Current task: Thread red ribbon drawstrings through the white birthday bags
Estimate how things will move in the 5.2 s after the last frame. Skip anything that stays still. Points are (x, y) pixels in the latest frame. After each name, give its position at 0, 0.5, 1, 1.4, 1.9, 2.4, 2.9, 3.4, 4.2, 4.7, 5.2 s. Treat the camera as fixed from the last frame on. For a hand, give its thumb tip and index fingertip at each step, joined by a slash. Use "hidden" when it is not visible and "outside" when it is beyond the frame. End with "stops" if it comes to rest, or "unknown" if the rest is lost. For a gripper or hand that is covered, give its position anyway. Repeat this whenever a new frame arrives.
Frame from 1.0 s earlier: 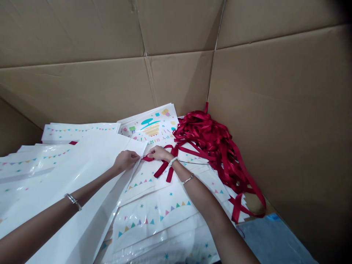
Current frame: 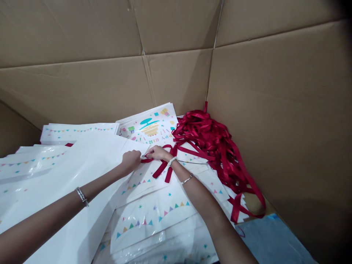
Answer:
thin metal threading rod: (184, 161) (183, 162) (183, 162) (183, 162) (182, 163) (184, 167) (184, 168) (187, 168) (186, 166) (187, 167) (185, 164)
right hand: (148, 157)/(147, 158) (147, 157)/(147, 159) (145, 157)/(145, 160) (143, 158)/(143, 161) (143, 159)/(143, 161) (142, 160)/(141, 162) (141, 160)/(142, 162) (147, 159)/(146, 161) stops

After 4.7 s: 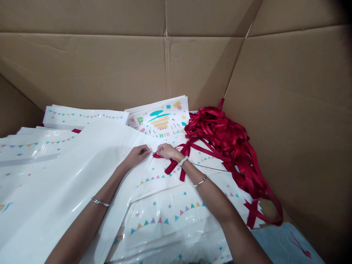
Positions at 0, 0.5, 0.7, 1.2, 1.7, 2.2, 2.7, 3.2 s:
thin metal threading rod: (200, 166) (199, 163) (199, 163) (201, 162) (203, 161) (203, 162) stops

